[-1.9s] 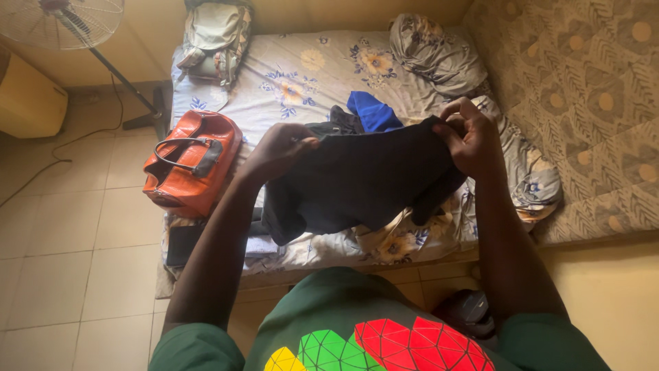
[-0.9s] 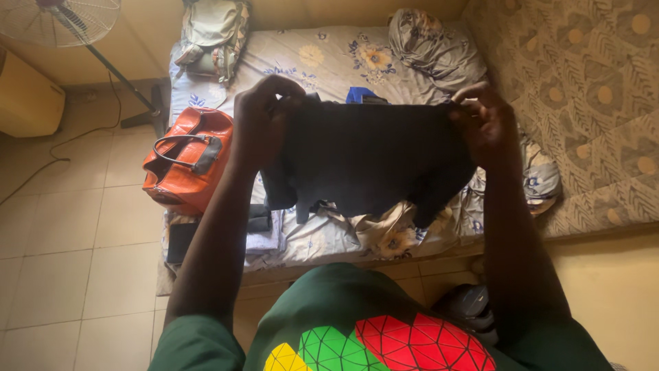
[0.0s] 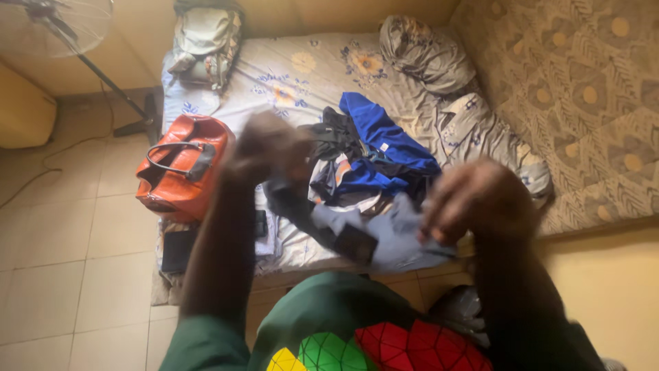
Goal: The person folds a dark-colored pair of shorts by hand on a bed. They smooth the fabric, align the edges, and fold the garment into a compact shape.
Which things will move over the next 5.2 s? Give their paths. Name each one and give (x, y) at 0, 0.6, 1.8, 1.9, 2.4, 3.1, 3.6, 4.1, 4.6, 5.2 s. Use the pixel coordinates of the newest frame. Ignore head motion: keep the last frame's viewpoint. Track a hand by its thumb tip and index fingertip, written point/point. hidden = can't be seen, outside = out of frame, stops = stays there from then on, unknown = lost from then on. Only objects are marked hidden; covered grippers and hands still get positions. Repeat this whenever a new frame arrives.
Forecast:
dark shorts: (366, 232) (367, 171) (363, 181) (363, 186) (339, 172) (324, 172) (333, 171) (335, 174) (327, 175) (328, 171)
left hand: (282, 159)/(292, 161) (389, 104)/(387, 62) (362, 154)/(353, 109) (367, 157)/(358, 123) (336, 136)/(339, 118) (318, 127)/(319, 101) (310, 123)/(303, 119) (342, 144)/(345, 118) (321, 132)/(319, 117) (324, 136)/(324, 111)
right hand: (465, 214)/(443, 221) (387, 113)/(396, 94) (377, 143)/(376, 134) (371, 147)/(372, 139) (364, 177)/(370, 164) (345, 198)/(342, 181) (375, 168)/(381, 162) (357, 159)/(364, 150) (384, 152)/(385, 146) (369, 166)/(368, 161)

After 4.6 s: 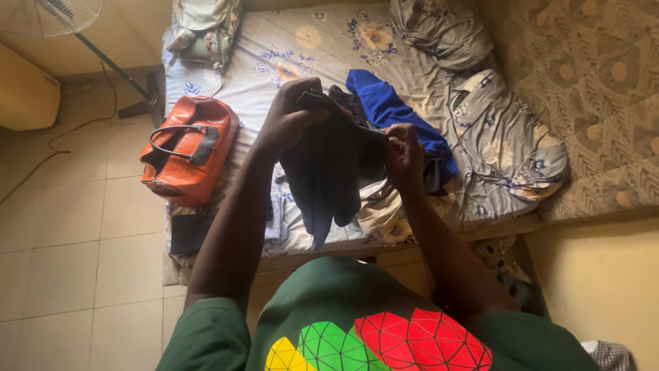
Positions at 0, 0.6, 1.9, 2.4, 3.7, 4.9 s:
dark shorts: (327, 160) (328, 156) (320, 138) (316, 122) (318, 124) (327, 143)
left hand: (322, 115)/(320, 98) (324, 119)/(325, 91) (290, 84)/(295, 74) (267, 64)/(271, 60) (293, 60)/(297, 58) (326, 103)/(333, 91)
right hand: (388, 136)/(389, 129) (372, 150)/(371, 146) (389, 146)/(382, 139) (407, 132)/(399, 124) (343, 172)/(347, 146) (359, 127)/(364, 114)

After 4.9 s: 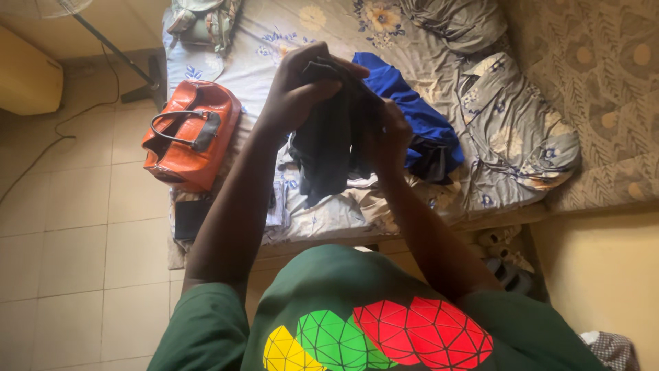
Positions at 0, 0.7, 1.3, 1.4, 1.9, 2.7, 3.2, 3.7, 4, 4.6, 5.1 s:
dark shorts: (332, 129) (331, 134) (310, 120) (307, 117) (310, 115) (319, 127) (309, 133) (324, 143) (280, 125) (323, 155) (305, 142)
left hand: (331, 87)/(339, 73) (325, 82)/(325, 73) (290, 59)/(291, 51) (284, 57)/(285, 50) (234, 55)/(222, 56) (239, 118)/(225, 101) (213, 98)/(199, 85) (241, 162)/(235, 149) (298, 191)/(300, 175) (308, 153)/(317, 142) (301, 146)/(314, 136)
right hand: (365, 112)/(371, 99) (346, 160)/(350, 138) (334, 183)/(339, 167) (334, 183)/(341, 164) (410, 125)/(422, 132) (458, 94)/(456, 86) (443, 108)/(444, 102) (457, 84)/(461, 81) (461, 59)/(473, 53) (413, 75)/(423, 65) (372, 131)/(370, 136)

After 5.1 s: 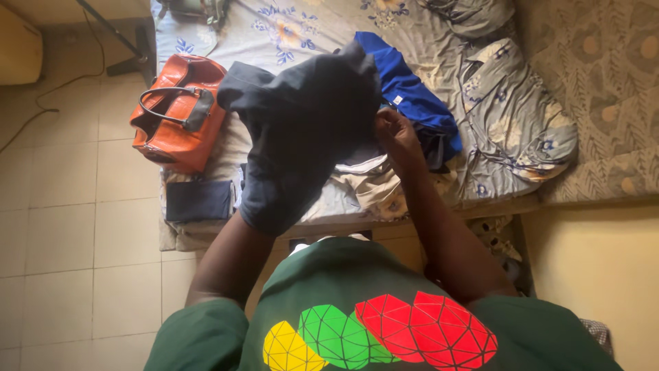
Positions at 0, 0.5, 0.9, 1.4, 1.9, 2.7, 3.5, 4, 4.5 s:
dark shorts: (304, 129) (306, 138) (330, 152) (347, 138) (331, 139) (334, 187) (327, 126) (337, 144) (338, 118)
left hand: (300, 135)/(314, 123) (291, 136)/(308, 122) (311, 137)/(328, 129) (283, 114)/(289, 112) (289, 100)/(292, 106) (287, 168)/(287, 172) (249, 116)/(271, 110) (271, 115)/(288, 114) (273, 113)/(278, 99)
right hand: (375, 120)/(372, 124) (382, 118)/(379, 112) (405, 102)/(406, 104) (415, 107)/(418, 107) (393, 122)/(403, 108) (387, 152)/(397, 141) (400, 107)/(408, 92) (400, 111)/(412, 96) (420, 105)/(437, 84)

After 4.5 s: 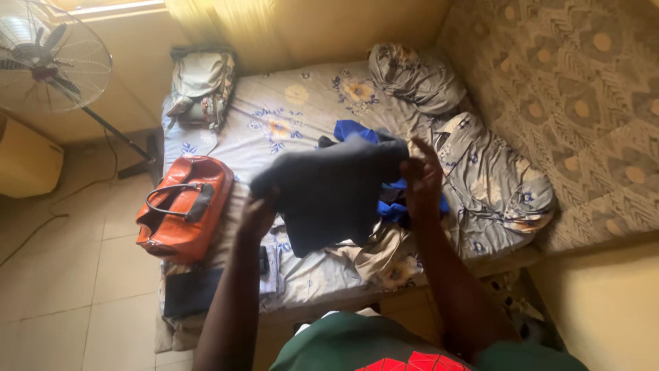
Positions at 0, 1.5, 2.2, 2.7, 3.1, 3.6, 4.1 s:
dark shorts: (329, 191) (330, 205) (358, 215) (335, 185) (332, 220) (331, 202) (344, 208)
left hand: (273, 193)/(276, 181) (238, 210)/(287, 186) (314, 214)/(315, 204) (265, 189)/(272, 171) (282, 236)/(282, 229) (326, 201)/(338, 199) (266, 204)/(305, 189)
right hand: (398, 171)/(408, 153) (413, 160)/(416, 146) (407, 149)/(407, 136) (382, 190)/(373, 172) (391, 186)/(377, 180) (374, 154)/(375, 156) (396, 161)/(395, 168)

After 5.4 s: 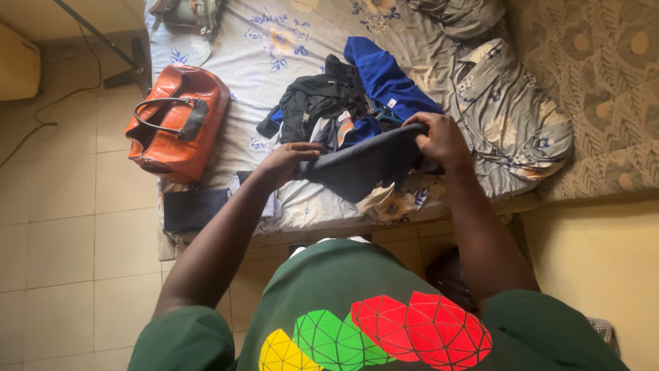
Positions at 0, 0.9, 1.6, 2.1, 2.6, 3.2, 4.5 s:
dark shorts: (362, 163) (344, 156) (349, 156) (349, 158) (344, 148) (342, 151) (307, 144)
left hand: (315, 154)/(323, 151) (277, 145)/(280, 144) (292, 135)/(302, 135) (304, 151)/(307, 139) (292, 127)/(285, 113) (293, 142)/(285, 136) (299, 138)/(323, 127)
right hand: (421, 137)/(406, 126) (403, 147)/(402, 135) (397, 142)/(389, 129) (396, 145)/(389, 127) (386, 148)/(383, 121) (381, 151)/(391, 140) (383, 139)/(363, 135)

